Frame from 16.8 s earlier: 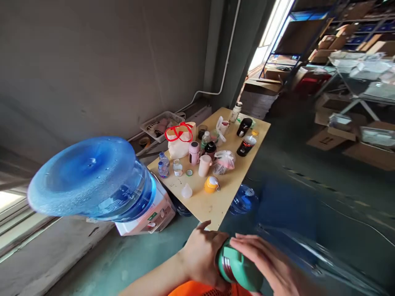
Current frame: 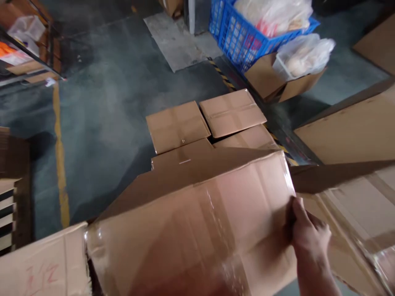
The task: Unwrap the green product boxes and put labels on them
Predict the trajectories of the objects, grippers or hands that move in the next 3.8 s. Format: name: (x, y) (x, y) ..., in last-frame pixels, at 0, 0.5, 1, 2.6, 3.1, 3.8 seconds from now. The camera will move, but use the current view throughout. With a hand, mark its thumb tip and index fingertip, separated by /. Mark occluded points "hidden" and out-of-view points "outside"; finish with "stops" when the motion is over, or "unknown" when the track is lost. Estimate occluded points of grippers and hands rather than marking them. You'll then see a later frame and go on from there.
long cardboard box with loose flaps: hidden (170, 181) (167, 170) (182, 161) stops

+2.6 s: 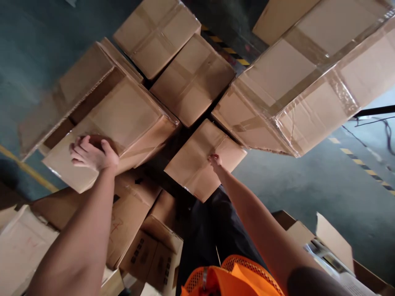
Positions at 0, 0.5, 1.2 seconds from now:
right hand: (208, 153)/(209, 154) (201, 171)/(205, 159) unknown

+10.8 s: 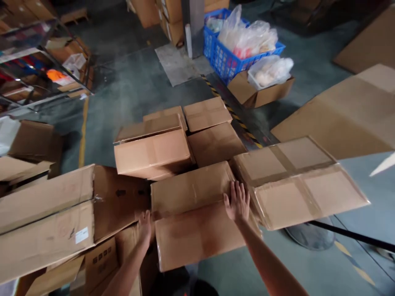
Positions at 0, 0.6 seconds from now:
left hand: (147, 209)/(145, 209) (170, 204)/(158, 200)

